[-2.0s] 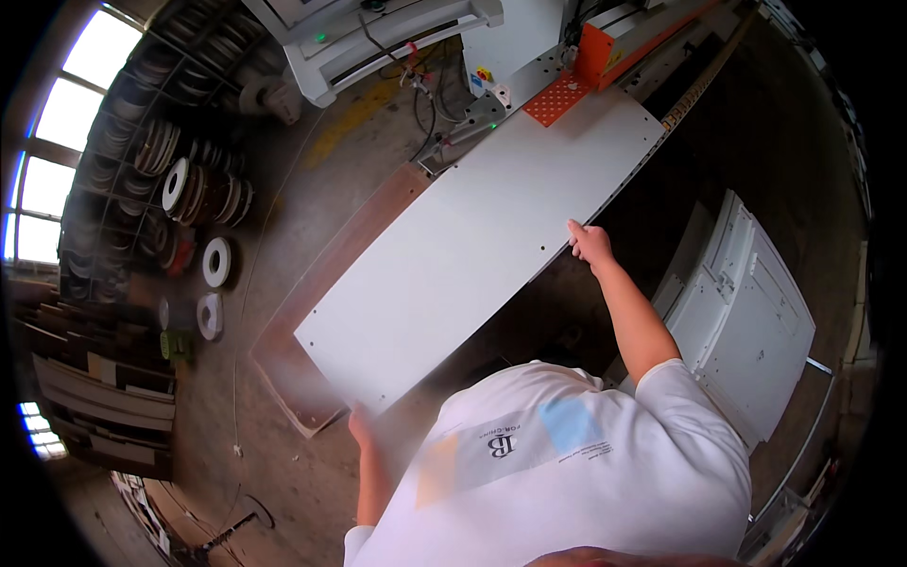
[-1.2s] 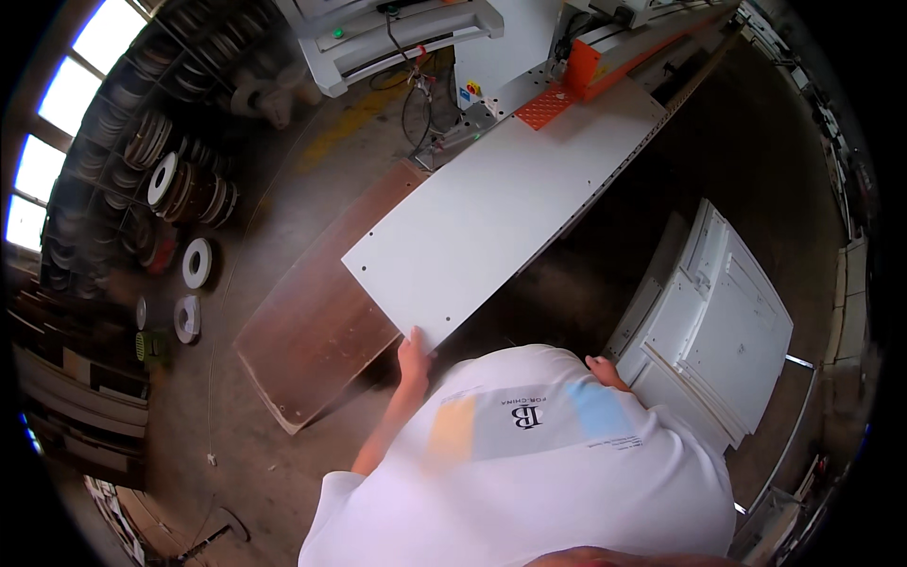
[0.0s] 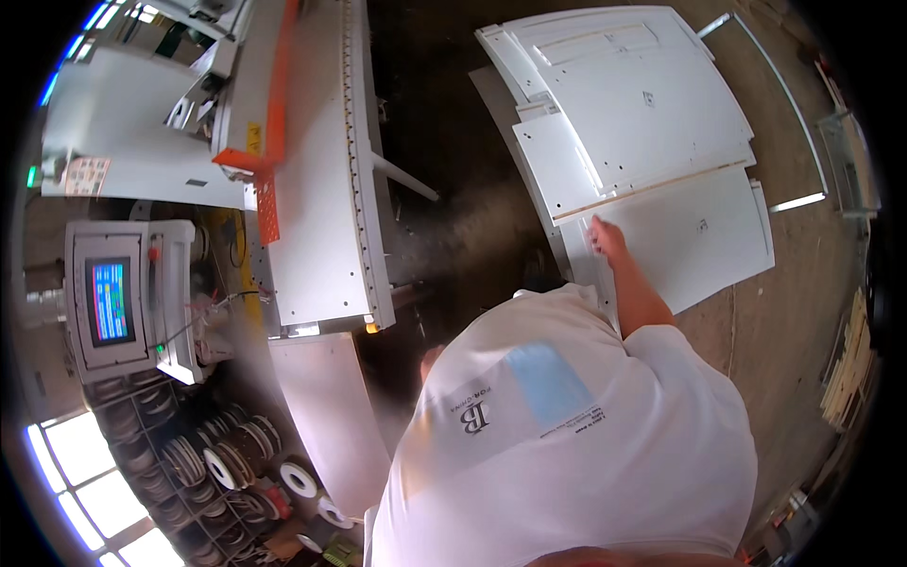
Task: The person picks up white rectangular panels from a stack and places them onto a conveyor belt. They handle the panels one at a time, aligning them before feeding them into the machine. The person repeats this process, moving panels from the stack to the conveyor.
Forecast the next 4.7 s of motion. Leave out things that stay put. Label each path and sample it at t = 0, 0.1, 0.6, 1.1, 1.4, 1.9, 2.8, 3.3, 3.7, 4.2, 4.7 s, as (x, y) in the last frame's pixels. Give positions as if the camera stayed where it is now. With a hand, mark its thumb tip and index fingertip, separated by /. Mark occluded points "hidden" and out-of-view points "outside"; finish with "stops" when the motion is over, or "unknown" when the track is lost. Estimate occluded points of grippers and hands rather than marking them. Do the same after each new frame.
wide white grooved panel: (645, 113) (645, 113) (649, 108) (652, 120) (637, 143) (626, 149) (601, 97) (684, 22) (445, 119) (420, 233) (388, 258)
left hand: (437, 346)/(440, 350) (446, 345)/(446, 350) (443, 334)/(442, 337) (454, 303)/(452, 303) (495, 255)/(497, 262) (520, 222)/(522, 233) (494, 246)/(490, 239) (517, 142)/(489, 95) (501, 256)/(501, 223) (470, 297)/(478, 280) (448, 300)/(454, 286)
right hand: (594, 217)/(588, 232) (607, 200)/(600, 214) (616, 174)/(617, 195) (615, 196)/(609, 207) (573, 242)/(566, 255) (640, 234)/(624, 238) (669, 188)/(648, 168) (774, 154)/(752, 125) (677, 80)/(673, 91) (594, 150)/(609, 135) (601, 235)/(603, 235)

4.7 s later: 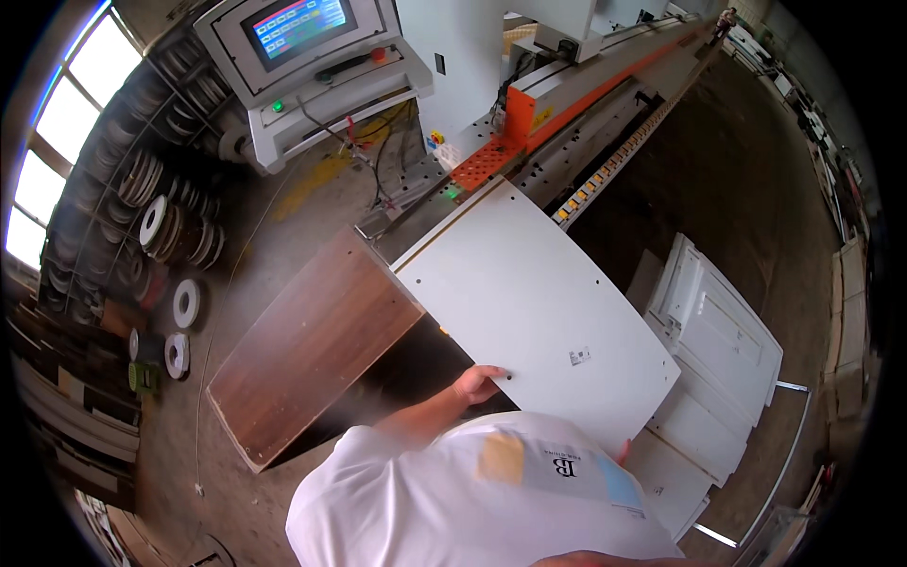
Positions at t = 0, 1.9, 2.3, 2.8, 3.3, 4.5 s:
wide white grooved panel: (531, 312) (767, 275) stops
narrow white panel with corner holes: hidden (694, 421) (693, 423) (681, 438) (686, 439) (548, 306)
left hand: (503, 370)/(514, 365) (459, 389)/(459, 387) (453, 376)/(454, 376) (486, 388)/(486, 381) (489, 369)/(489, 364) (469, 314)/(474, 313)
right hand: (619, 435)/(614, 435) (627, 418)/(614, 417) (637, 412)/(626, 411) (608, 431)/(598, 432) (648, 443)/(635, 447) (636, 364)/(652, 352)

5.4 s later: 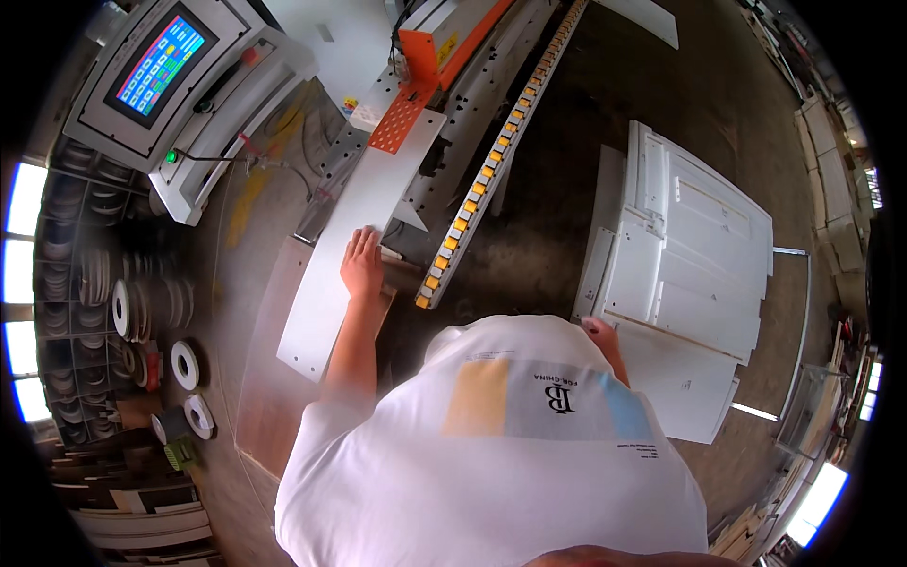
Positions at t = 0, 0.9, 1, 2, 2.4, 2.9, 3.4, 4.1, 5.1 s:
narrow white panel with corner holes: (354, 227) (406, 171) (406, 171) (406, 171) hidden hidden hidden hidden hidden
narrow white panel with label: (697, 315) (697, 315) (697, 315) (720, 320) (707, 342) (703, 348) (732, 329) (643, 252) (357, 243)
left hand: (377, 247)/(376, 232) (498, 236)/(505, 225) (503, 250)/(510, 241) (446, 342)/(448, 338) (462, 329)/(465, 325) (474, 316)/(474, 310) (494, 305)/(491, 299) (574, 259)/(578, 240) (383, 264)/(395, 264)
right hand: (580, 329)/(584, 320) (588, 364)/(588, 362) (586, 367)/(586, 365) (652, 323)/(643, 326) (633, 353)/(626, 354) (648, 352)/(633, 360) (670, 360)/(667, 377) (706, 313)/(708, 308) (608, 299)/(618, 287)

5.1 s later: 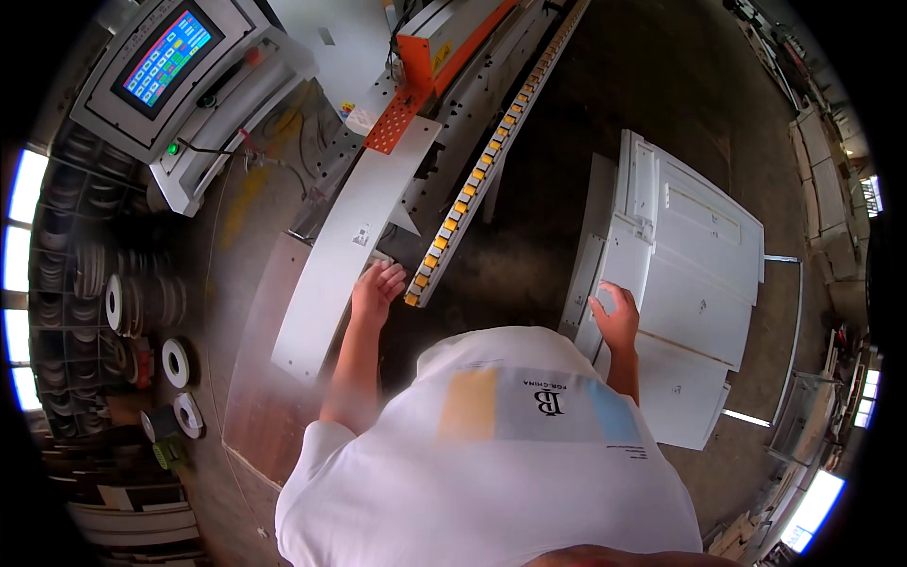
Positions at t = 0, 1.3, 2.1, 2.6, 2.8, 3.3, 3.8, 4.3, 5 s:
narrow white panel with label: (347, 238) (364, 193) (401, 147) (401, 147) hidden hidden hidden hidden hidden
small white grooved panel: (704, 217) (704, 217) (704, 217) (704, 217) (704, 217) (704, 217) (698, 210) (607, 185) (373, 210)
left hand: (373, 262)/(385, 263) (399, 187)/(399, 172) (449, 262)/(444, 236) (615, 65)/(626, 31) (667, 50)/(688, 35) (668, 30)/(693, 29) (614, 91)/(622, 67) (560, 203)/(554, 208) (334, 294)/(336, 291)
right hand: (595, 299)/(604, 287) (580, 360)/(581, 361) (574, 350)/(575, 351) (568, 364)/(570, 365) (581, 328)/(579, 330) (660, 231)/(670, 221) (663, 230)/(665, 202) (565, 227)/(558, 184) (515, 220)/(510, 198)

